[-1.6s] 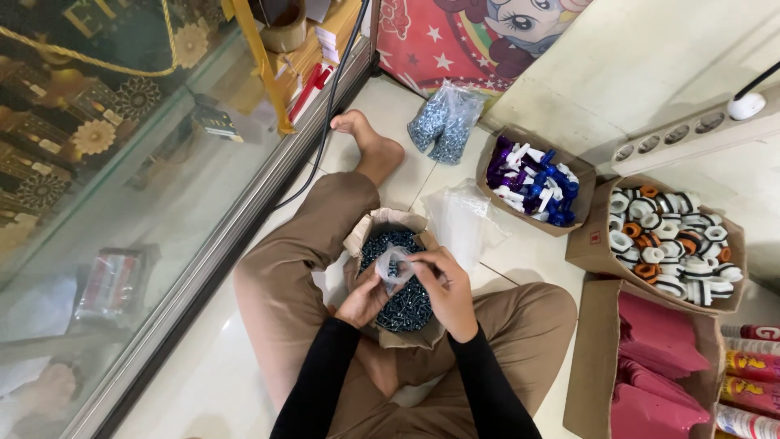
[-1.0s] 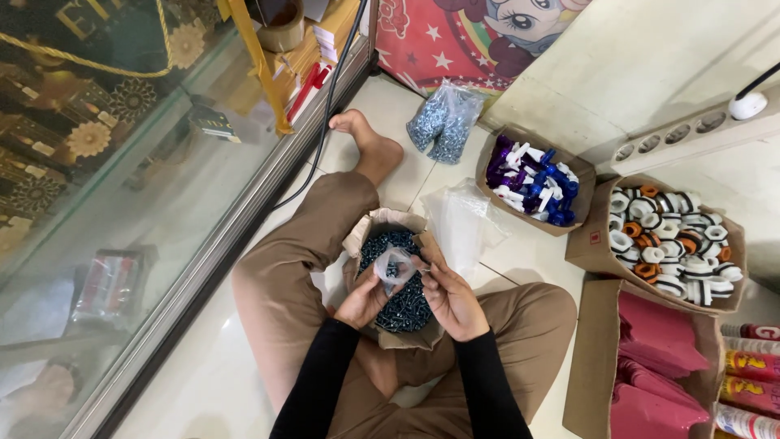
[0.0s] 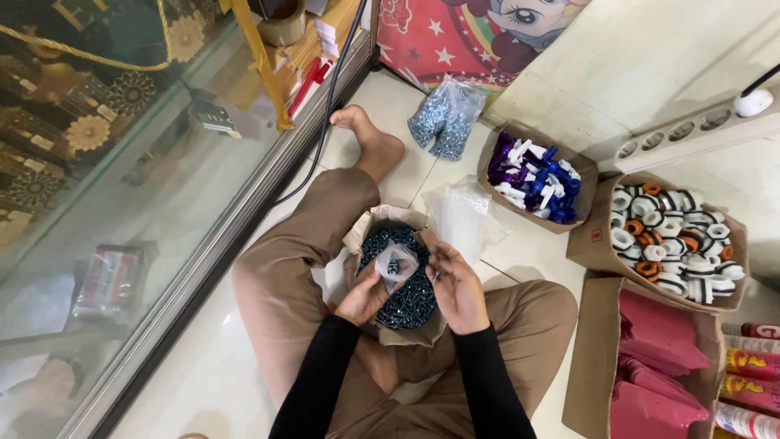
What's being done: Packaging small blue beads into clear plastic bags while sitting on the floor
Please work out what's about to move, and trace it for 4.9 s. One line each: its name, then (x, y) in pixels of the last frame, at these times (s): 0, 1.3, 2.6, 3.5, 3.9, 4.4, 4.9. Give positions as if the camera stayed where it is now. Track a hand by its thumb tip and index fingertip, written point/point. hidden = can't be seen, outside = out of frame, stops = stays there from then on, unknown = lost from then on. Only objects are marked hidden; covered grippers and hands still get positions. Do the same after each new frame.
small clear plastic bag of blue beads: (396, 265) (371, 247) (384, 254) (410, 256) (418, 254) (401, 254) (399, 257)
left hand: (378, 268)/(390, 249) (354, 249)/(365, 227) (369, 259)/(377, 239) (395, 261)/(408, 247) (401, 257)/(413, 241) (384, 260)/(396, 242) (379, 259)/(393, 247)
right hand: (443, 264)/(438, 245) (383, 312)/(372, 284) (410, 282)/(407, 271) (438, 265)/(438, 257) (438, 260)/(435, 254) (429, 248)/(432, 241) (419, 247)/(425, 226)

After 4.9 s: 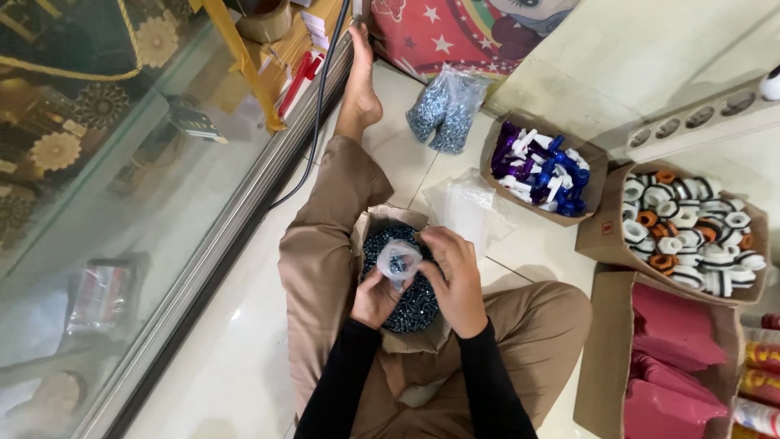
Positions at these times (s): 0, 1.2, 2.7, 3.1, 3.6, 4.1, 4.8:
small clear plastic bag of blue beads: (399, 262) (373, 248) (393, 267) (394, 266) (393, 267) (397, 267) (390, 265)
left hand: (378, 265)/(392, 252) (352, 254)/(362, 242) (361, 261)/(388, 250) (362, 260)/(388, 248) (363, 260)/(390, 248) (363, 260)/(389, 250) (378, 265)/(390, 252)
right hand: (417, 258)/(423, 236) (395, 268)/(395, 260) (430, 263)/(421, 248) (424, 259)/(421, 249) (439, 251)/(419, 256) (443, 255)/(410, 248) (429, 254)/(415, 253)

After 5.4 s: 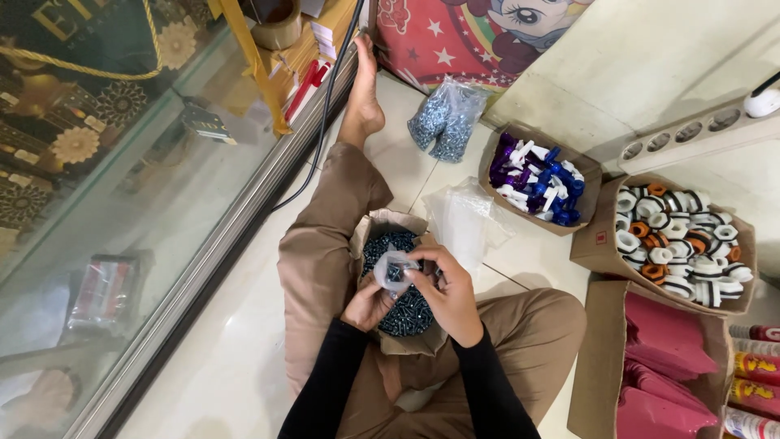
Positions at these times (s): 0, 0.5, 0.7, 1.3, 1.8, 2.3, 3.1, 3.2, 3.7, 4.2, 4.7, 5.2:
small clear plastic bag of blue beads: (394, 272) (388, 276) (389, 278) (390, 276) (392, 277) (384, 279) (375, 265) (376, 265) (374, 264) (381, 274) (385, 277) (387, 276)
left hand: (386, 272)/(394, 264) (376, 272)/(393, 262) (378, 276)/(393, 264) (376, 278)/(395, 267) (378, 277)/(396, 265) (377, 276)/(393, 265) (366, 264)/(373, 247) (365, 263)/(374, 249) (363, 269)/(371, 257) (367, 272)/(376, 261) (372, 276)/(387, 265) (382, 274)/(388, 267)
right hand: (409, 268)/(408, 253) (440, 259)/(429, 255) (421, 270)/(407, 254) (429, 261)/(412, 242) (400, 278)/(391, 238) (395, 252)/(380, 215) (403, 282)/(398, 277) (402, 285)/(398, 281) (397, 285)/(398, 275) (428, 282)/(415, 274) (406, 277)/(395, 267) (414, 270)/(416, 276)

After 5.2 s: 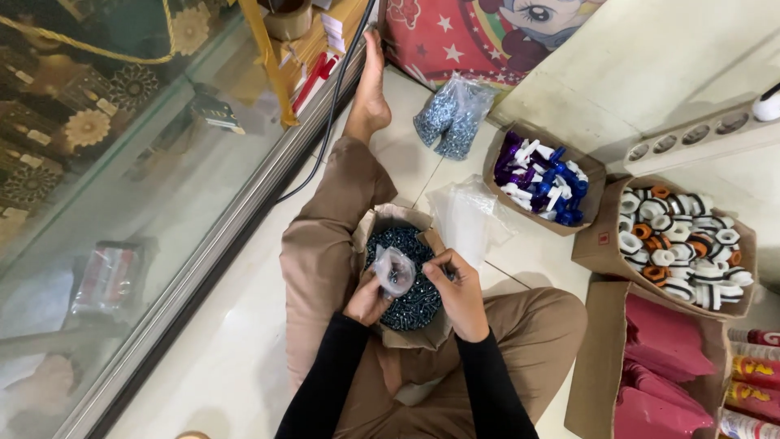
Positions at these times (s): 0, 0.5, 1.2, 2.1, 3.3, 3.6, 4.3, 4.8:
small clear plastic bag of blue beads: (392, 271) (391, 273) (394, 271) (397, 270) (376, 265) (377, 266) (378, 262) (388, 266)
handful of small blue beads: hidden hidden hidden hidden hidden hidden (421, 293) (436, 279)
left hand: (388, 269)/(393, 262) (384, 270)/(395, 260) (385, 267)/(396, 257) (385, 265)/(392, 260) (363, 262)/(373, 246) (365, 262)/(373, 246) (366, 262)/(373, 250) (375, 264)/(382, 253)
right hand: (423, 264)/(425, 269) (401, 269)/(404, 246) (430, 264)/(428, 235) (443, 258)/(440, 233) (402, 298)/(394, 277) (397, 303)/(393, 285) (425, 282)/(417, 276) (438, 273)/(432, 265)

